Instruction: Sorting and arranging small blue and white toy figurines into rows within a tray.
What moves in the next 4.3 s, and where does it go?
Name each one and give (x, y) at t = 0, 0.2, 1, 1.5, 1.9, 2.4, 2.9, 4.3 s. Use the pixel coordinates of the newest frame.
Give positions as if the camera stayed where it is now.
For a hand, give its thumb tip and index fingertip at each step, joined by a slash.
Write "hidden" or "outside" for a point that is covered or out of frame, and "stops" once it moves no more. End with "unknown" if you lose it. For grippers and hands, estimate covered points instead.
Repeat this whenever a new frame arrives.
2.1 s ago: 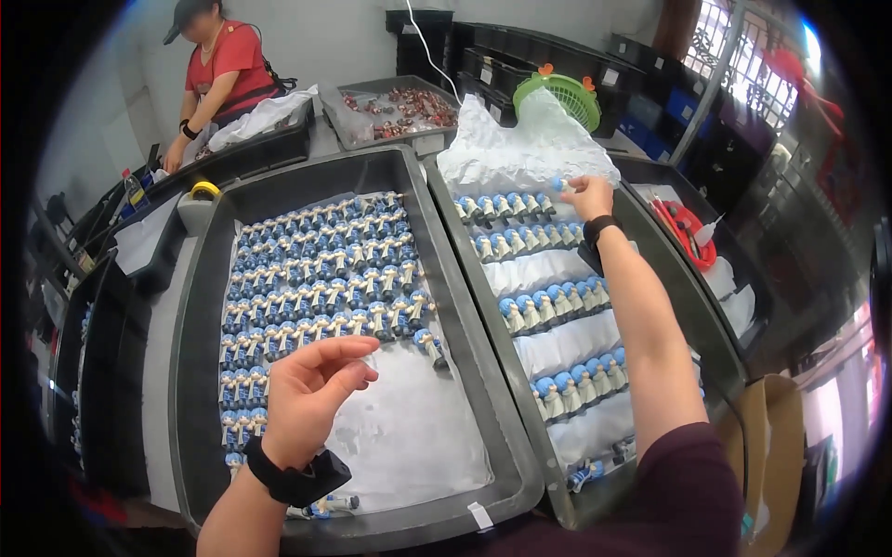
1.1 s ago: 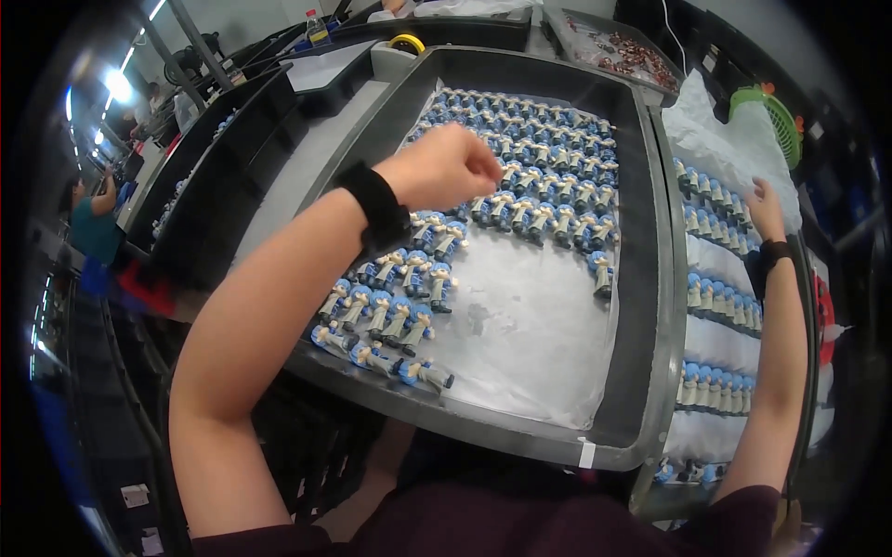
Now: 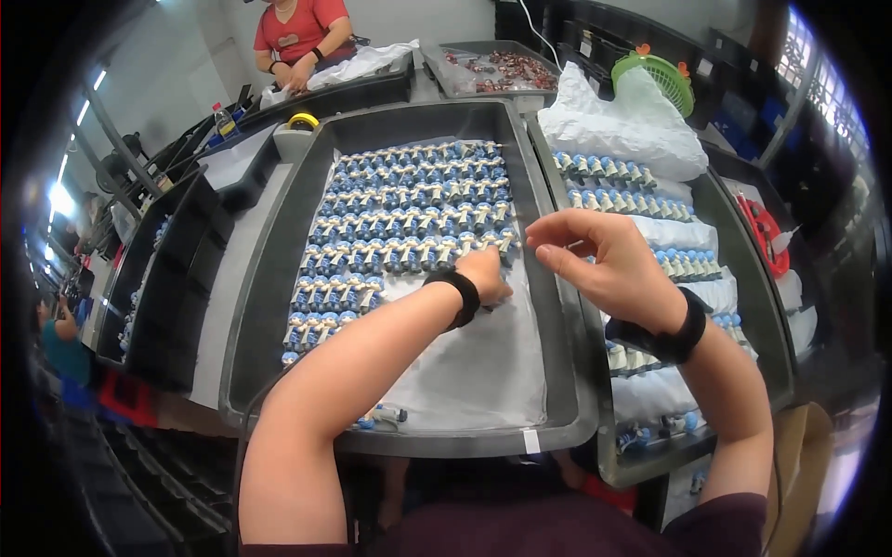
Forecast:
blue and white toy figurine: (495, 295) (500, 276) (523, 243) (522, 242) (519, 259) (617, 129) (657, 179) (641, 169)
blue and white toy figurine: (369, 292) (369, 292) (369, 292) (369, 292) (369, 292) (369, 292) (369, 292) (454, 237)
left hand: (505, 285)/(496, 265) (514, 284)/(510, 252) (488, 232)/(504, 209) (479, 223)/(502, 210) (493, 234)/(504, 221) (455, 228)/(468, 213) (347, 282)/(352, 274) (413, 224)/(440, 212)
right hand: (548, 250)/(539, 235) (560, 255)/(551, 237) (554, 277)/(539, 251) (556, 271)/(539, 250) (557, 280)/(545, 251) (633, 152)/(637, 138) (660, 187)/(670, 179) (482, 246)/(464, 241)

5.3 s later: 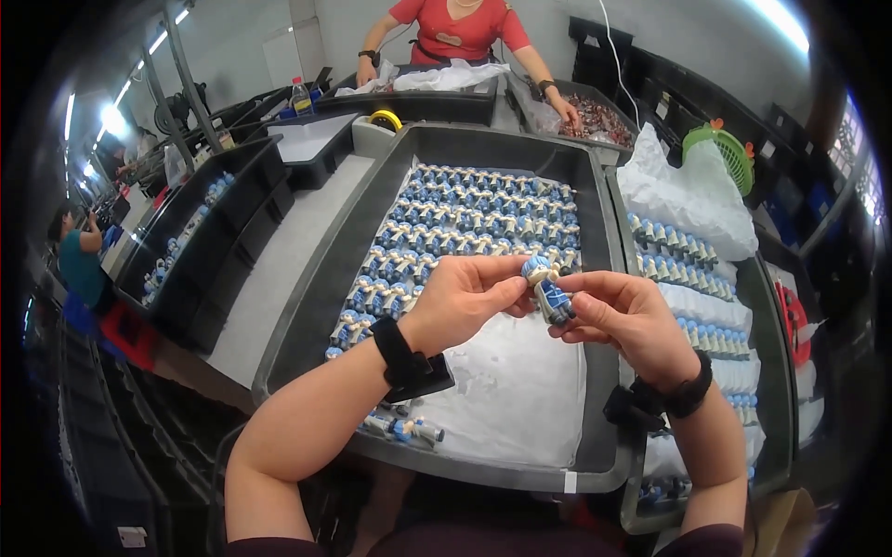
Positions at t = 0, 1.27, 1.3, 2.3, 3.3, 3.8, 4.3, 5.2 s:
blue and white toy figurine: (548, 290) (337, 147) (338, 162) (162, 233) hidden hidden hidden hidden
blue and white toy figurine: (420, 351) (420, 351) (420, 351) (420, 351) (430, 340) (550, 289) (542, 290) (610, 239)
left hand: (519, 281)/(535, 265) (332, 123)/(358, 123) (327, 139)/(354, 139) (168, 236)/(166, 226) (431, 356)/(439, 324) (524, 290)/(538, 245) (516, 285)/(530, 254) (499, 256)/(512, 229)
right hand: (581, 295)/(560, 290) (592, 314)/(579, 281) (588, 314)/(575, 282) (614, 278)/(606, 246) (570, 310)/(558, 285) (569, 320)/(553, 305) (568, 313)/(554, 302) (648, 248)/(635, 222)

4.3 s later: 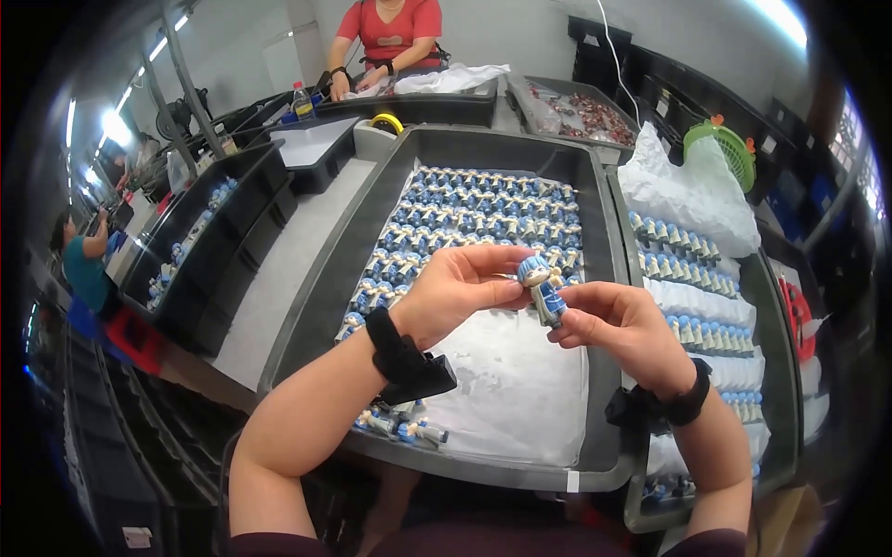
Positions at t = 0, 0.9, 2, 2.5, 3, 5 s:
blue and white toy figurine: (544, 291) (599, 249) (721, 255) stops
blue and white toy figurine: hidden (403, 349) (500, 336) (529, 312) (541, 308) (540, 324)
left hand: (518, 286)/(532, 255) (501, 258)/(514, 230) (503, 335)/(513, 305) (508, 294)/(525, 281) (513, 288)/(537, 289) (519, 317)/(537, 295)
right hand: (570, 313)/(556, 303) (649, 248)/(637, 221) (718, 255)/(722, 254) (669, 234)/(660, 222) (571, 314)/(557, 307) (566, 320)/(555, 320)

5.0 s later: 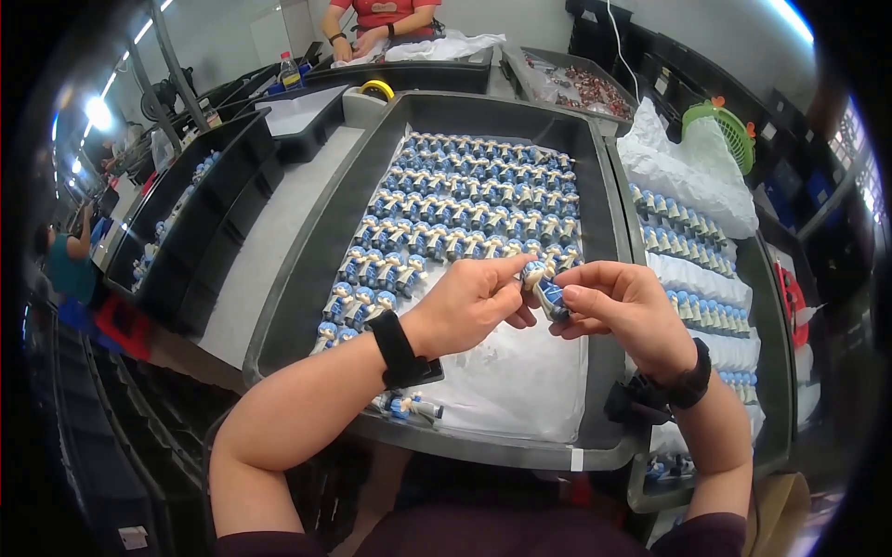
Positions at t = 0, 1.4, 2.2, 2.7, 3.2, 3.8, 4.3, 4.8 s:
blue and white toy figurine: (545, 291) (588, 274) (727, 240) (728, 237) (730, 238) (730, 238) hidden hidden
left hand: (519, 285)/(538, 261) (501, 293)/(521, 254) (479, 273)/(496, 260) (484, 277)/(498, 270) (486, 285)/(500, 279) (483, 288)/(498, 284) (474, 288)/(488, 282) (525, 275)/(523, 265)
right hand: (571, 288)/(558, 287) (598, 269)/(573, 271) (730, 240)/(732, 239) (733, 237)/(729, 231) (658, 250)/(655, 216) (668, 238)/(671, 213) (688, 236)/(691, 225) (673, 253)/(662, 234)

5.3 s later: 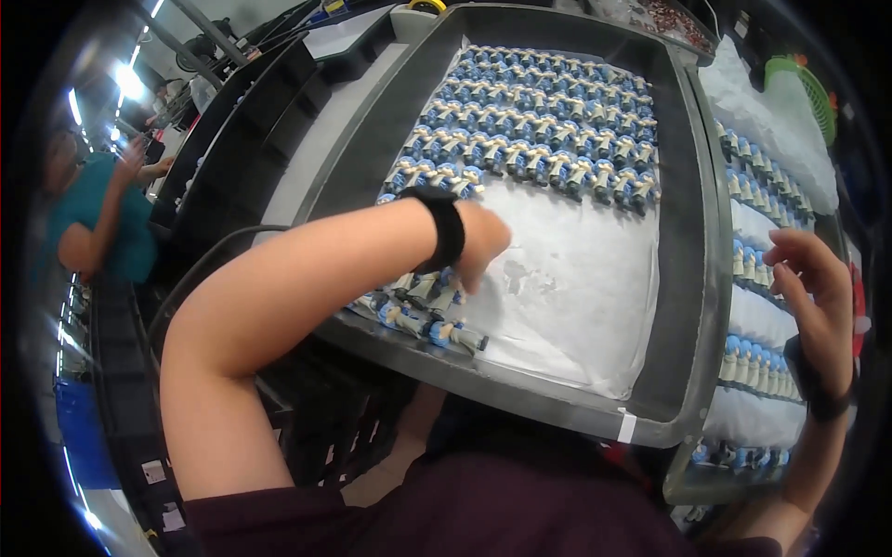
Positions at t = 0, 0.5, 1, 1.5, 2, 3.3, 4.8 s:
blue and white toy figurine: (457, 283) (512, 233) (650, 163) (641, 172) (638, 176) (810, 151) (806, 219)
left hand: (471, 288)/(476, 263) (510, 228)/(526, 205) (588, 131)/(613, 115) (582, 143)/(606, 126) (586, 147)/(609, 138) (566, 195)/(587, 166) (736, 47)/(712, 62)
right hand: (783, 270)/(778, 235) (717, 232)/(701, 197) (688, 204)/(652, 192) (685, 208)/(650, 199) (686, 207)/(650, 199) (810, 171)/(809, 163) (867, 245)/(866, 232)

